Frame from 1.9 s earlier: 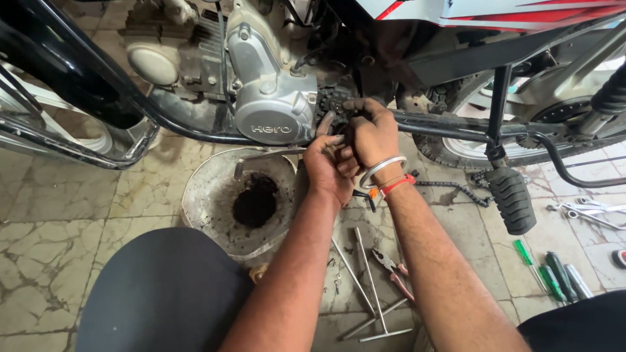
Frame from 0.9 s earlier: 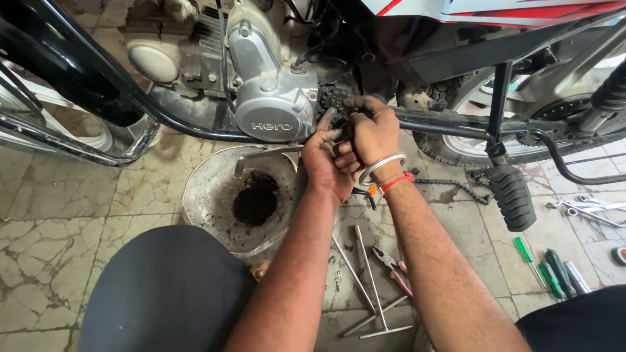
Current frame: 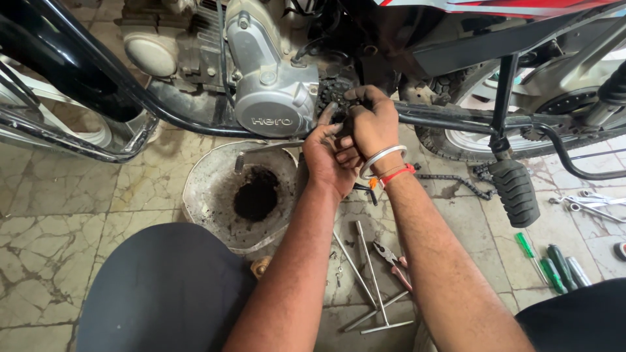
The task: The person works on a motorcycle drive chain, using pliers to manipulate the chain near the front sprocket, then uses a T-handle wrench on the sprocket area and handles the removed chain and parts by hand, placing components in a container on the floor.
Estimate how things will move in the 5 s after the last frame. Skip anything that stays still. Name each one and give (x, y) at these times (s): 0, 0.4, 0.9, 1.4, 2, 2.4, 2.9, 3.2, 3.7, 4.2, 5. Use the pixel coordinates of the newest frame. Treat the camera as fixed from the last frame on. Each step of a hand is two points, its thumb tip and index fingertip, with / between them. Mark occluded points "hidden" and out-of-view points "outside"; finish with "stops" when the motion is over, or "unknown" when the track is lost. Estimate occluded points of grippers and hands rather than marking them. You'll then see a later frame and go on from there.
small metal sprocket lock plate: (337, 94) (337, 94) (337, 94) hidden hidden hidden hidden hidden hidden hidden (375, 255)
left hand: (336, 125)/(335, 101) (336, 124)/(336, 103) (334, 123)/(338, 104) (334, 123)/(339, 100) (334, 122)/(345, 102) (333, 122)/(345, 101) (333, 122)/(344, 100) (333, 122)/(344, 102) (337, 122)/(343, 104) (353, 167)/(350, 144) (328, 263)/(326, 258)
right hand: (358, 108)/(350, 97) (356, 107)/(351, 97) (353, 101)/(351, 95) (356, 96)/(354, 96) (353, 95)/(352, 95) (349, 94)/(351, 92) (347, 95)/(350, 91) (346, 95)/(349, 91) (353, 97)/(357, 93) (372, 141)/(372, 139) (378, 247)/(377, 247)

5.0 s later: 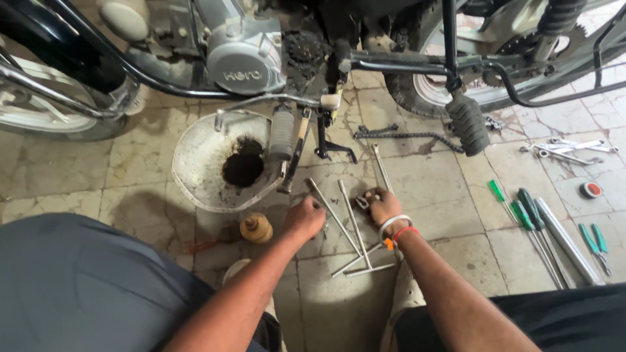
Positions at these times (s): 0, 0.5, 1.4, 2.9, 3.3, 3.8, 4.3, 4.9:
small greasy front sprocket: (304, 48) (304, 48) (296, 42) (295, 42) (296, 42) (295, 44) (351, 118) (330, 181)
small metal sprocket lock plate: (364, 201) (303, 205) stops
left hand: (320, 210)/(318, 206) (297, 103)/(287, 103) (259, 104)/(254, 109) (265, 108)/(254, 105) (266, 109)/(254, 105) (266, 110)/(254, 107) stops
right hand: (367, 194)/(366, 195) (366, 91)/(360, 102) (312, 23)/(305, 45) (313, 29)/(306, 55) (314, 31)/(305, 55) (318, 36)/(303, 61) (361, 110)/(360, 116) (323, 183)/(339, 179)

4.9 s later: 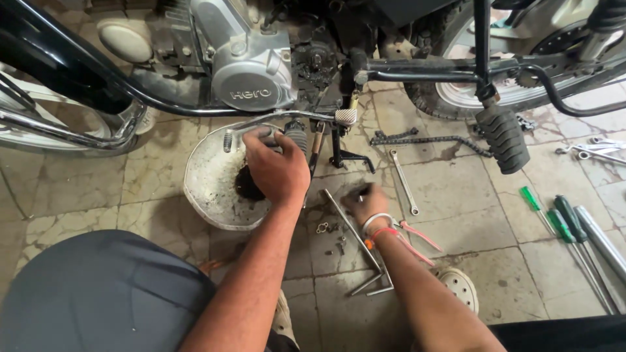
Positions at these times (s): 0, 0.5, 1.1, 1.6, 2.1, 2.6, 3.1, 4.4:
white metal drain pan: (229, 178) (229, 178) (229, 178) (229, 178) (229, 178) (229, 178) (235, 172) (277, 164)
small greasy front sprocket: (352, 200) (309, 215) (307, 210) stops
motorcycle side stand: (316, 149) (316, 149) (316, 149) (316, 149) (316, 149) (316, 149) (316, 149) (384, 123)
left hand: (277, 134)/(265, 132) (277, 134)/(266, 132) (281, 137)/(275, 134) (281, 150)/(284, 155) (265, 146)/(278, 166) (229, 158)/(234, 171) (219, 198)/(214, 212) (250, 188)/(246, 190)
right hand: (344, 200)/(360, 195) (309, 224)/(316, 198) (350, 183)/(354, 174) (309, 160)/(312, 159) (295, 152)/(308, 173) (344, 181)/(341, 169) (285, 189)/(296, 206) (402, 138)/(433, 135)

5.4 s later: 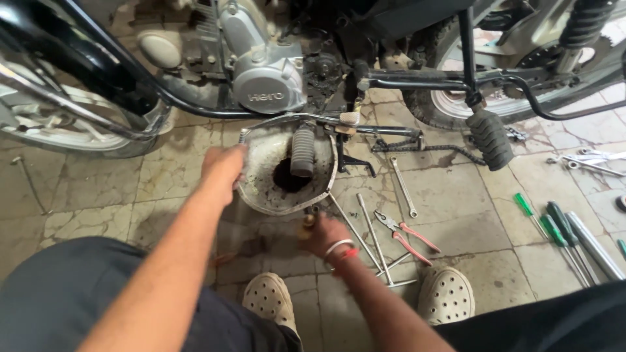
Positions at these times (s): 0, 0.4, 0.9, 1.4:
small tan oil bottle: (309, 229) (236, 211) hidden hidden
left hand: (236, 145)/(229, 155) (235, 147)/(209, 134) (261, 133)/(234, 118) (286, 168)/(262, 150)
right hand: (296, 245)/(315, 218) (232, 229)/(237, 201) (197, 252)/(200, 219) (313, 245)/(310, 241)

